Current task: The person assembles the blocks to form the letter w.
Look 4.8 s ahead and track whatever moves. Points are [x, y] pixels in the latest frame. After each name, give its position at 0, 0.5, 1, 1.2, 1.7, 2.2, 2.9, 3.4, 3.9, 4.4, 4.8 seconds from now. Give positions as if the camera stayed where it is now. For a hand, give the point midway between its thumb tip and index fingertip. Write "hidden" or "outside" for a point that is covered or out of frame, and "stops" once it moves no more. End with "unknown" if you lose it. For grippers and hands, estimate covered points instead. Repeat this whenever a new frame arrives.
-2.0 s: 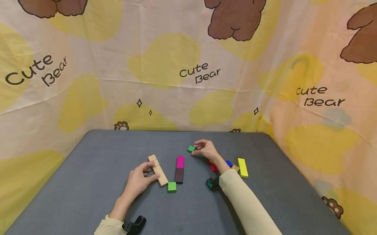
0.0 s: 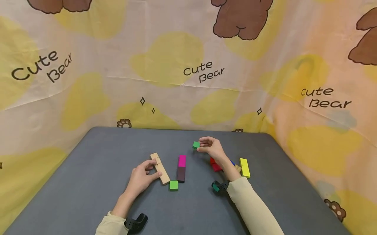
small green square block: [196, 145] [190, 152] stops
right hand: [196, 145] [191, 152] [189, 153] [188, 153] [188, 153] [189, 153] [188, 153] [189, 153] [190, 152] [209, 148] [217, 151]

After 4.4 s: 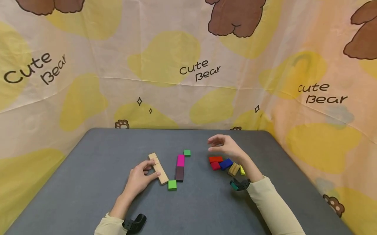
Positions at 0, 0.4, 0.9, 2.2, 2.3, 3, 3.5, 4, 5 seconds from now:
red rectangular block: [216, 159] [216, 159] [216, 159] [214, 161] [214, 161] [215, 162] [215, 162] [216, 162] [196, 161]
right hand: [206, 146] [215, 150] [219, 156] [212, 162] [212, 162] [212, 162] [212, 162] [213, 161] [193, 160]

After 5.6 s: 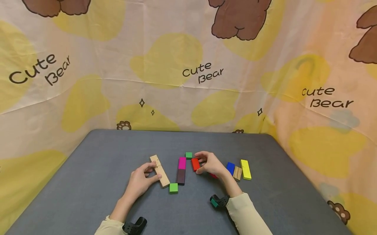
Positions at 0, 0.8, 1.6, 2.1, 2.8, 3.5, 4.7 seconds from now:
right hand: [193, 164] [195, 164] [195, 164] [196, 164] [223, 156] [233, 164] [230, 169]

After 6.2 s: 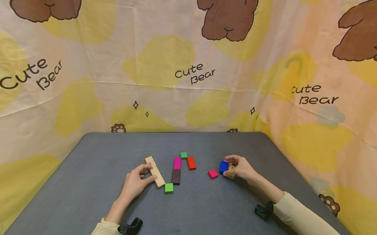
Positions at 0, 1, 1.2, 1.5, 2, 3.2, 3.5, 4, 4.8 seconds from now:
blue rectangular block: [224, 168] [216, 165] [213, 167] [208, 169] [198, 174] [198, 178] [195, 177] stops
right hand: [222, 168] [214, 163] [212, 166] [205, 168] [195, 173] [196, 176] [194, 176] stops

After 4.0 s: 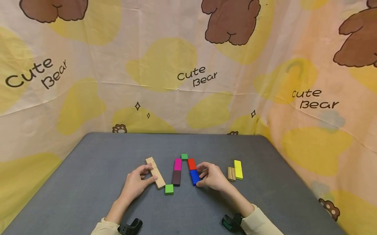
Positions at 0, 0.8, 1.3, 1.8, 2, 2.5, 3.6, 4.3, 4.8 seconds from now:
right hand: [194, 177] [194, 176] [194, 175] [202, 170] [207, 173] [212, 175] [212, 178] stops

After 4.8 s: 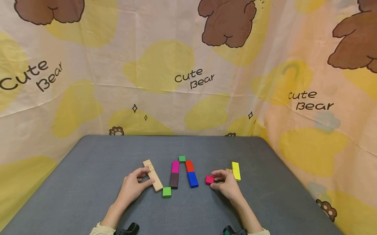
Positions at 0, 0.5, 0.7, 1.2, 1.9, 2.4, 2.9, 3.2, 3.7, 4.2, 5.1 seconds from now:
small pink square block: [210, 180] [208, 180] [207, 182] [204, 187] stops
right hand: [209, 180] [208, 180] [206, 180] [203, 185] [201, 187] stops

